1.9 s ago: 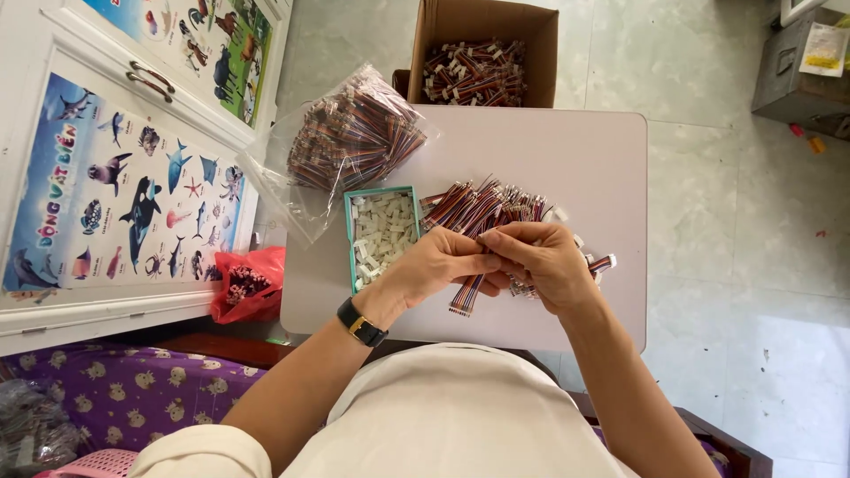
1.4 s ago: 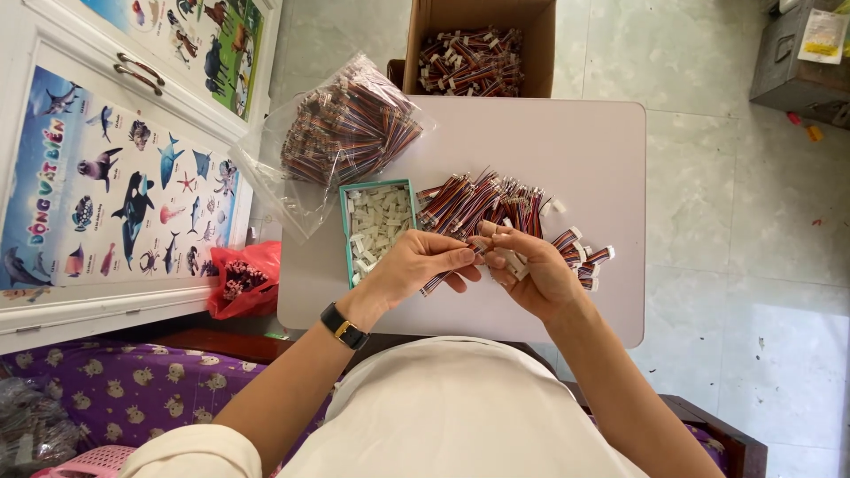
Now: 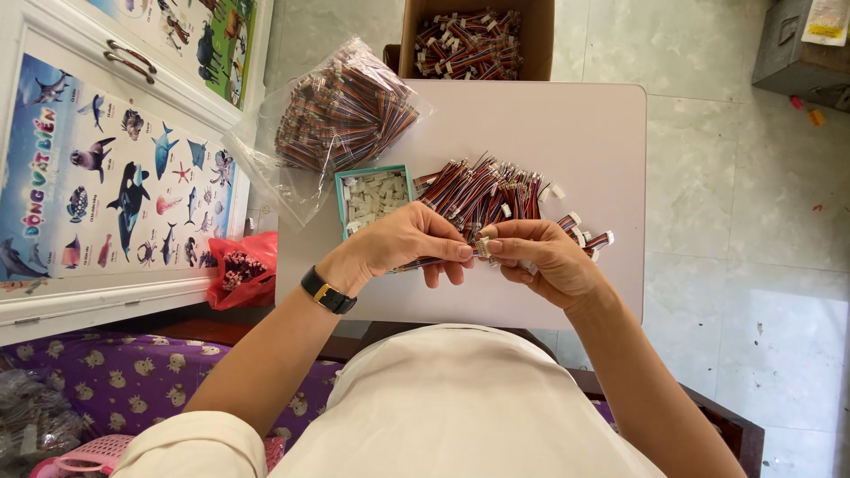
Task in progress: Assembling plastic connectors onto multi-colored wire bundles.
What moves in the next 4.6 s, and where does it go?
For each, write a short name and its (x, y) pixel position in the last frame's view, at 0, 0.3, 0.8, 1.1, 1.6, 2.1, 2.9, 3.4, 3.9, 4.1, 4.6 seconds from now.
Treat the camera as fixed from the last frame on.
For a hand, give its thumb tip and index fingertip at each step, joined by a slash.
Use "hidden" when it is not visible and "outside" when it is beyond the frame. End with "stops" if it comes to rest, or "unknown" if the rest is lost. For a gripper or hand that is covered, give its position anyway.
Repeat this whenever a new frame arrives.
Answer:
multi-colored wire bundle: (433, 259) (440, 258) (455, 250) (462, 242) (463, 242) (468, 242) (478, 233) (542, 241) hidden hidden hidden
white plastic connector: (483, 247) (484, 245) (480, 247) (485, 238) (485, 239) (483, 241) (496, 231) (573, 237) hidden hidden hidden
left hand: (468, 256)/(470, 260) (473, 264)/(474, 265) (471, 255)/(472, 261) (480, 243)/(481, 258) (473, 250)/(470, 262) (471, 241)/(473, 253) (479, 237)/(477, 238) (455, 207)/(448, 207) (452, 204)/(449, 204) (460, 214)/(448, 211) (450, 205)/(450, 210)
right hand: (494, 247)/(484, 232) (494, 244)/(487, 233) (481, 250)/(484, 241) (486, 242)/(491, 232) (488, 243)/(490, 234) (482, 245)/(486, 235) (500, 230)/(498, 223) (575, 237)/(575, 234) (494, 221)/(490, 231) (491, 219)/(484, 230) (488, 223)/(482, 235)

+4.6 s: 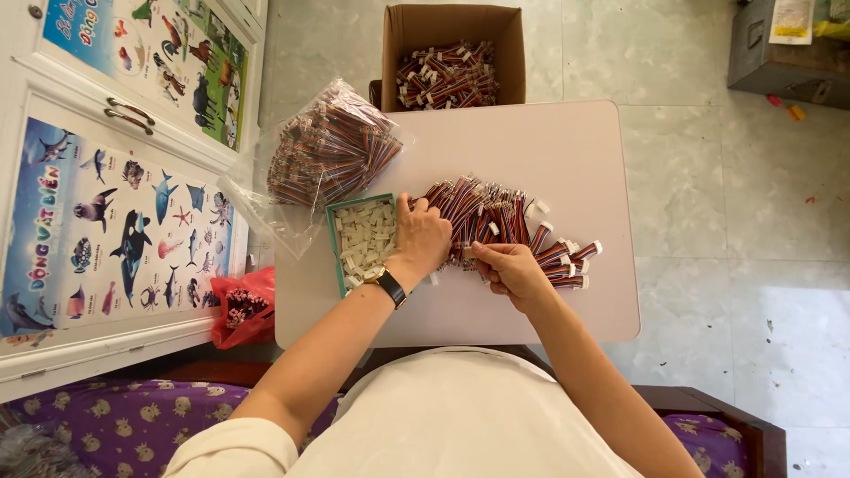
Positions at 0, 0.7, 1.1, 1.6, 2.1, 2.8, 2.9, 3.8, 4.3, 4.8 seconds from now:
multi-colored wire bundle: hidden (465, 229) (459, 273) (441, 267) (450, 287) (441, 284) (432, 293) (430, 286) stops
handful of white connectors: hidden hidden hidden (512, 262) (508, 277) (516, 294) (522, 291) (527, 291) hidden hidden
left hand: (438, 229)/(438, 234) (475, 247)/(479, 248) (479, 252)/(490, 252) (460, 244)/(469, 243) (473, 280)/(481, 280) (468, 278)/(476, 282) (466, 285)/(470, 290) (465, 282)/(468, 285) stops
right hand: (474, 243)/(470, 255) (471, 265)/(465, 263) (502, 232)/(489, 234) (507, 231)/(472, 218) (489, 244)/(469, 232) (482, 277)/(477, 267) (488, 270)/(482, 261) stops

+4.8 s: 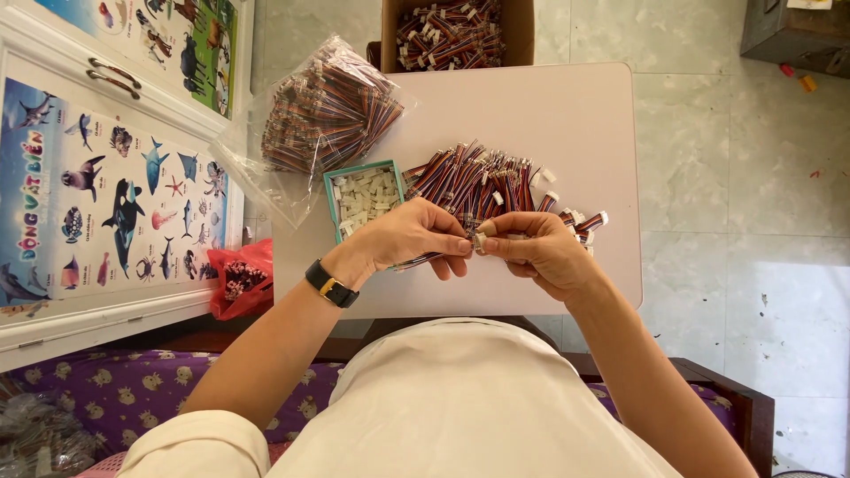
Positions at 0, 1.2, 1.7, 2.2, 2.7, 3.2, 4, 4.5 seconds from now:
multi-colored wire bundle: (430, 256) (454, 238) (462, 241) hidden hidden hidden hidden hidden
multi-colored wire bundle: hidden hidden hidden hidden (463, 203) (461, 203) (441, 243) (439, 259)
white plastic connector: (479, 242) (480, 235) (497, 230) hidden hidden hidden hidden hidden
left hand: (469, 251)/(468, 253) (474, 243)/(472, 254) (469, 221)/(475, 232) (434, 207)/(429, 207) (477, 220)/(481, 224) (471, 215)/(481, 214) (458, 217)/(468, 218) (467, 241)/(474, 242)
right hand: (485, 246)/(483, 233) (483, 242)/(488, 230) (496, 235)/(500, 227) (549, 210)/(549, 215) (477, 222)/(472, 236) (469, 245)/(463, 251) (489, 195)/(476, 205) (482, 210)/(472, 219)

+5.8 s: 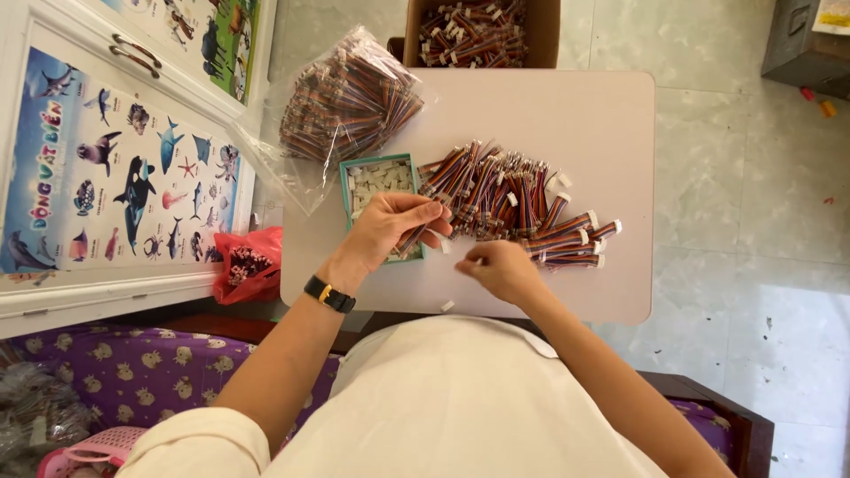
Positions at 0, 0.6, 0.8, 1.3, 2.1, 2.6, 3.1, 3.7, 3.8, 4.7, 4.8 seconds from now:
multi-colored wire bundle: (416, 232) (423, 260) (432, 250) (443, 249) (435, 254) (434, 250) (446, 243) (463, 231) stops
white plastic connector: hidden (463, 235) (469, 228) (481, 230) (485, 236) (485, 234) (482, 230) (489, 226) (484, 225) stops
handful of white connectors: hidden (491, 258) (503, 253) (519, 252) (533, 254) (532, 251) hidden hidden hidden hidden hidden
left hand: (440, 208)/(447, 211) (452, 253)/(456, 256) (461, 240)/(467, 242) (471, 243)/(479, 243) (473, 250)/(473, 254) (471, 246)/(474, 249) (475, 247)/(475, 247) (473, 232)/(475, 247) (475, 231)/(475, 247) (474, 228)/(478, 242) (471, 233)/(470, 246)
right hand: (461, 261)/(467, 260) (467, 235)/(461, 234) (478, 227)/(465, 221) (492, 227)/(484, 216) (498, 237)/(487, 218) (499, 235)/(489, 218) (494, 232)/(489, 219) (495, 231)/(497, 218) (488, 232)/(489, 220) (491, 233)/(492, 223) (484, 237)/(487, 226)

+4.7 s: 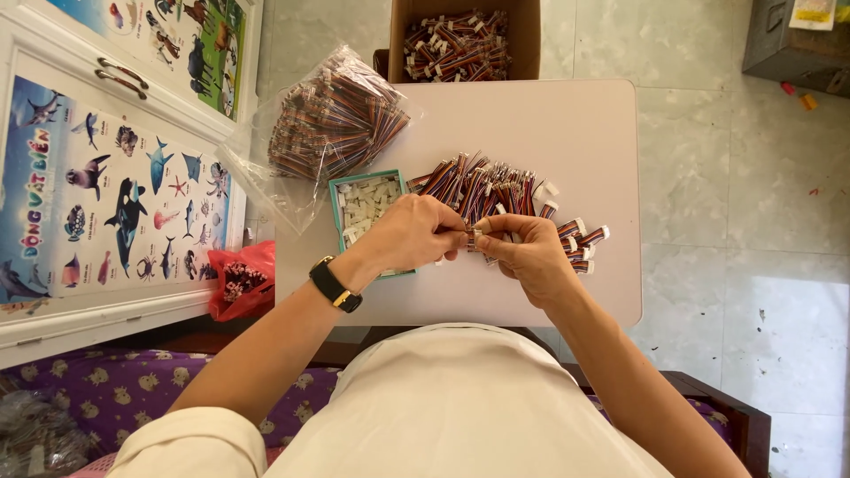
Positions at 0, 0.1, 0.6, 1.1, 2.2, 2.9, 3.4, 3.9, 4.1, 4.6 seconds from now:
multi-colored wire bundle: hidden hidden hidden hidden (472, 201) (462, 249) (457, 267) (445, 266) (443, 257) (429, 259)
handful of white connectors: hidden hidden hidden hidden (493, 251) hidden hidden (511, 250) (520, 260) (533, 260)
left hand: (462, 238)/(466, 252) (459, 243)/(459, 255) (461, 238)/(460, 234) (473, 238)/(473, 238) (474, 234)/(477, 225) (477, 225)/(487, 224) (482, 245)/(492, 246) (470, 253)/(480, 254) (464, 243)/(474, 242) (468, 255)/(468, 259)
right hand: (479, 242)/(480, 232) (472, 247)/(475, 236) (482, 233)/(481, 224) (484, 233)/(483, 227) (481, 220)/(470, 228) (508, 218)/(493, 220) (484, 212)/(478, 213) (492, 234)/(479, 221) (488, 246)/(477, 226) (499, 243)/(488, 226)

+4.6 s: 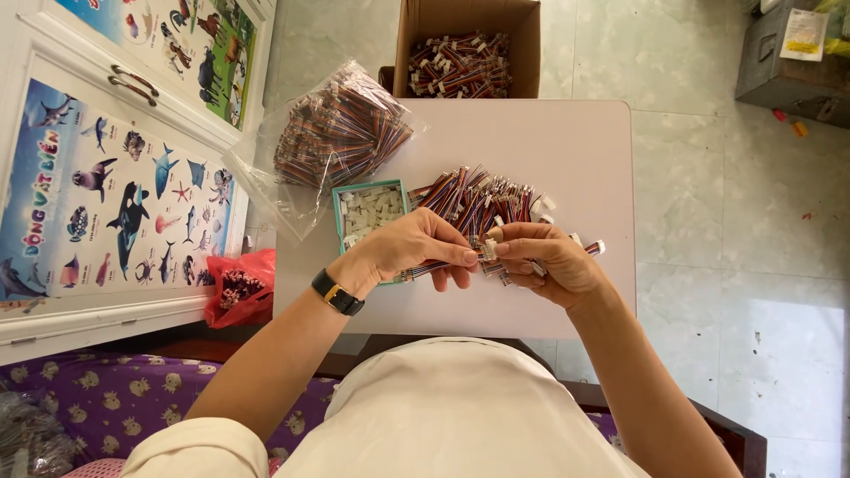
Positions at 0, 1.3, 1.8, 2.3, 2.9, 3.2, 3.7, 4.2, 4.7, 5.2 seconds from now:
multi-colored wire bundle: (436, 264) (438, 264) (439, 265) (441, 261) (441, 261) (442, 261) (464, 249) (470, 243) (500, 253) (501, 244)
white plastic connector: (489, 248) (490, 250) (491, 251) (491, 250) (491, 249) (489, 248) (488, 247) (484, 243) (541, 251) (515, 244)
left hand: (474, 261)/(474, 265) (474, 263)/(480, 261) (476, 263)/(483, 262) (476, 263)/(481, 263) (477, 263)/(480, 260) (480, 262)/(481, 259) (483, 258)/(482, 265) (480, 257)/(472, 273) (464, 220)/(467, 233) (507, 252)/(502, 255)
right hand: (504, 251)/(494, 233) (503, 252)/(496, 238) (504, 256)/(495, 241) (502, 251)/(494, 236) (501, 253)/(493, 238) (501, 250)/(496, 237) (491, 253)/(493, 247) (486, 253)/(487, 243) (544, 257)/(543, 248) (517, 251)/(519, 239)

